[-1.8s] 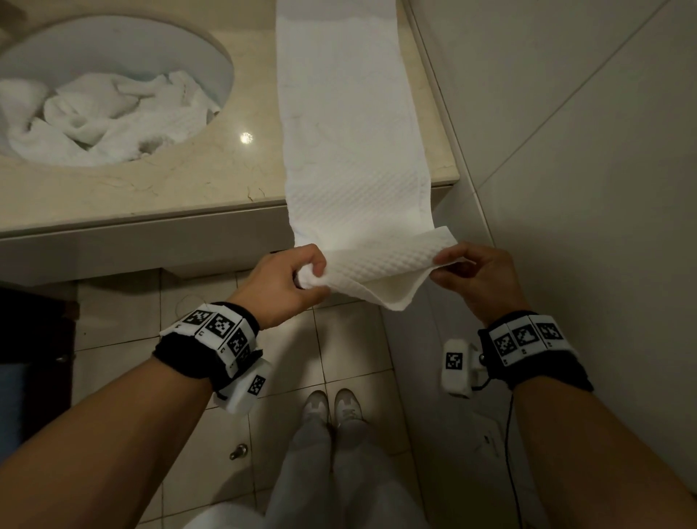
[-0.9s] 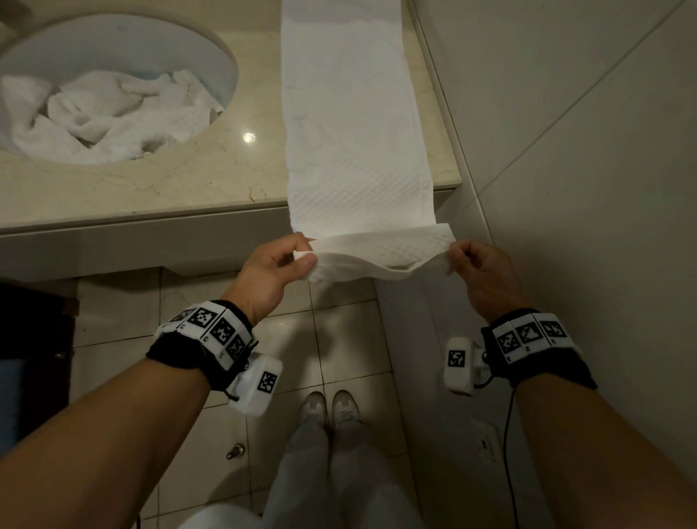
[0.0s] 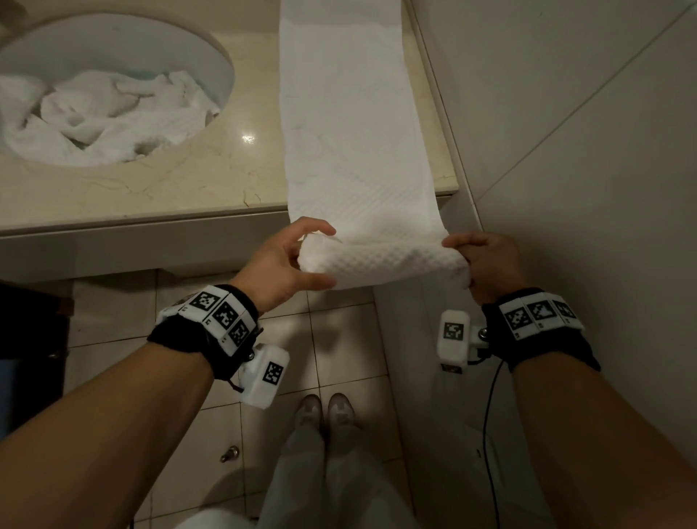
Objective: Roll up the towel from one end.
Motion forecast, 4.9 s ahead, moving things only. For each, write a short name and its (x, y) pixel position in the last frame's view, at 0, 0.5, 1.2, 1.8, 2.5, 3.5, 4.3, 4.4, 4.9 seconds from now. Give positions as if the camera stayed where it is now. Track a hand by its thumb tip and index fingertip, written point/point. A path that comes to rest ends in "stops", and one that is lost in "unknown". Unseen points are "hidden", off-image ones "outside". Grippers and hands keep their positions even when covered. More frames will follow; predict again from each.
white textured towel: (357, 158) (357, 151) (351, 141) (352, 135) (345, 127) (334, 103) (328, 81) (328, 78) (337, 77)
left hand: (338, 282)/(334, 234) (322, 251)/(326, 230) (322, 229)/(312, 228) (315, 202)/(310, 200) (297, 211)/(295, 205) (288, 139)/(286, 158) (279, 111)/(278, 123) (279, 86)/(264, 131) (292, 118)/(286, 62)
right hand: (454, 246)/(446, 246) (435, 271)/(436, 240) (427, 220)/(425, 210) (418, 253)/(421, 213) (406, 202)/(404, 201) (387, 194)/(394, 172) (381, 156)/(396, 122) (378, 167)/(389, 131) (393, 118)/(396, 126)

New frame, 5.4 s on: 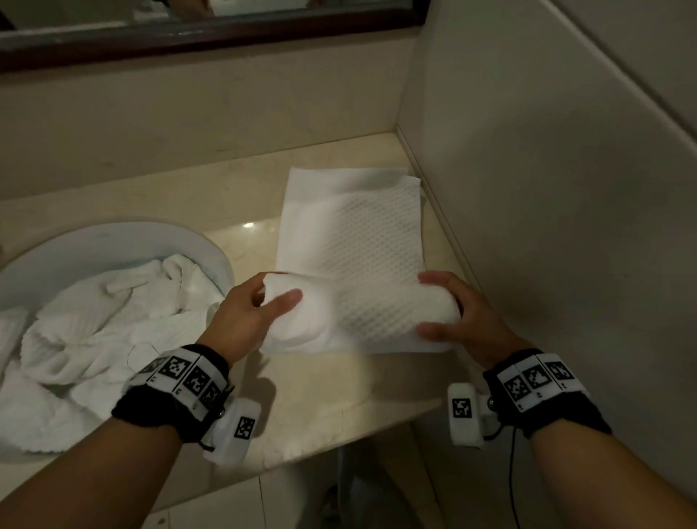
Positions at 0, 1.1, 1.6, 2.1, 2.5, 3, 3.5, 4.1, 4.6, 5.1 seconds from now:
white textured towel: (355, 275) (355, 249) (348, 242) (346, 238) (348, 237) (357, 221) (359, 210) (316, 214) (105, 243) outside
left hand: (297, 287)/(293, 273) (311, 283)/(296, 235) (286, 217)/(281, 265) (300, 230)/(281, 202) (301, 197)/(300, 210) (307, 172)/(290, 186) (313, 219)/(307, 165) (252, 177)/(250, 166) outside outside
right hand: (422, 328)/(420, 280) (414, 242)/(416, 236) (395, 261)/(408, 236) (403, 233)/(402, 240) (395, 231)/(425, 226) (392, 260)/(416, 212) (407, 215)/(426, 206) (366, 205)/(383, 197) (147, 200)/(208, 187) outside

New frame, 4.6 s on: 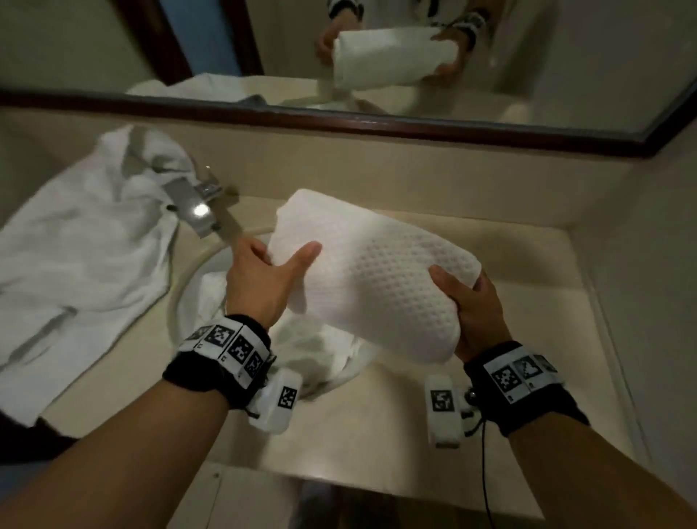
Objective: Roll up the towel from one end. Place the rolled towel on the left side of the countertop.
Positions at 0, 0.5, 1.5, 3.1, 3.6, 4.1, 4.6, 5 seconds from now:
white textured towel: (370, 275) (136, 247) (16, 191) (20, 181) (27, 190) (37, 193) (41, 188) (41, 188)
white towel with embossed logo: (82, 262) (82, 262) (82, 262) hidden hidden (148, 295) (137, 284) (130, 284)
left hand: (316, 241)/(271, 246) (63, 232)/(115, 252) outside/(3, 172) unknown
right hand: (432, 266)/(437, 252) (172, 265)/(201, 242) (11, 138)/(24, 161) outside/(24, 160) (22, 153)/(45, 163) (41, 157)/(76, 179) (53, 172)/(55, 176) (85, 204)/(123, 212)

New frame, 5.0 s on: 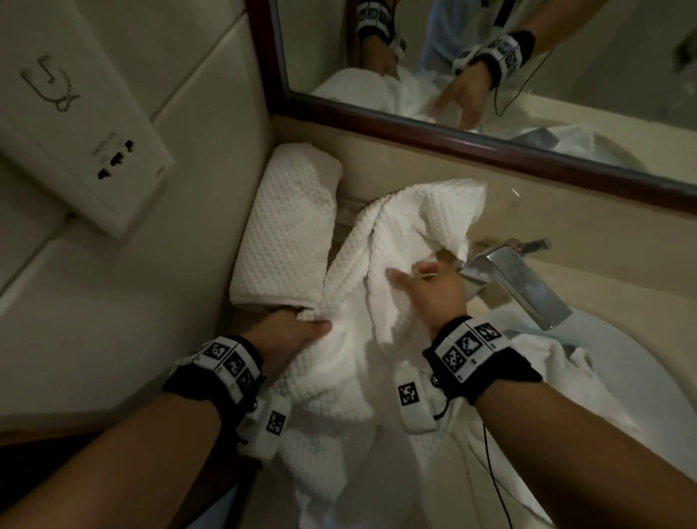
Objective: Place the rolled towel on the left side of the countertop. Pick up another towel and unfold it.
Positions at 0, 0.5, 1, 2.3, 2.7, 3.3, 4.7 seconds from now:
white towel with embossed logo: (365, 344) (372, 356) (438, 413) outside outside hidden outside
left hand: (330, 320)/(332, 317) (345, 336)/(351, 324) (456, 398)/(421, 325) outside unknown
right hand: (385, 267)/(408, 273) (409, 311)/(407, 312) (475, 379)/(504, 294) unknown

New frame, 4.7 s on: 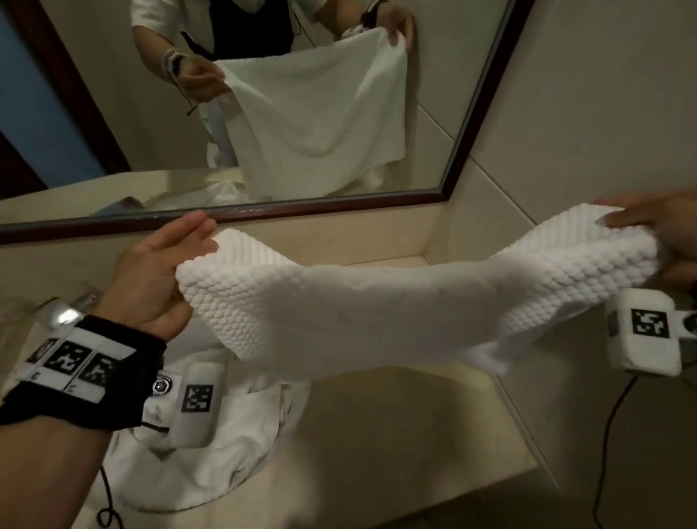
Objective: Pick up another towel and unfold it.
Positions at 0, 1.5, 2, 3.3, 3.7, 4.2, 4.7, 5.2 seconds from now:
white towel with embossed logo: (397, 311) (354, 295) (353, 295) (361, 327) (363, 335) (383, 387) (381, 390) (387, 405)
left hand: (211, 243)/(211, 215) (306, 334)/(282, 340) (293, 312)/(290, 314) (301, 342)/(295, 334) (303, 377)/(296, 368) (343, 481)/(319, 464) (309, 477)/(308, 489) outside
right hand: (583, 193)/(582, 211) (444, 281)/(458, 253) (430, 272)/(436, 305) (427, 335)/(432, 312) (469, 345)/(469, 353) (502, 376)/(509, 378) (496, 430)/(502, 424) (548, 484)/(537, 470)

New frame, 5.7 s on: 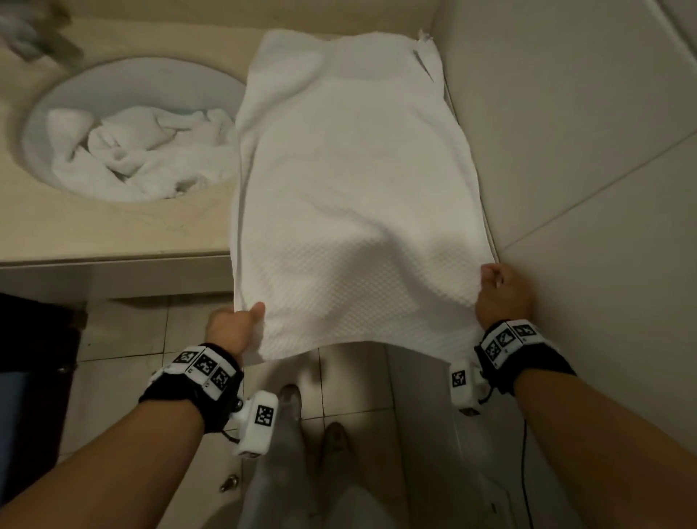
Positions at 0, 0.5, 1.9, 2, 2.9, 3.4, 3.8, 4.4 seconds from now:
white towel with embossed logo: (357, 202) (357, 215) (347, 176) (348, 166) (345, 152) (357, 167) (351, 160) (341, 137)
left hand: (263, 305)/(256, 318) (267, 332)/(263, 332) (255, 288)/(237, 289) (238, 263)/(235, 280) (243, 97)/(250, 104) (284, 44)/(271, 44) (271, 39)/(266, 51) (249, 20)/(249, 31)
right hand: (488, 268)/(483, 272) (490, 302)/(487, 292) (352, 173)/(352, 172) (338, 165)/(342, 167) (367, 79)/(365, 85) (423, 69)/(435, 68) (425, 67)/(431, 67) (430, 10)/(428, 22)

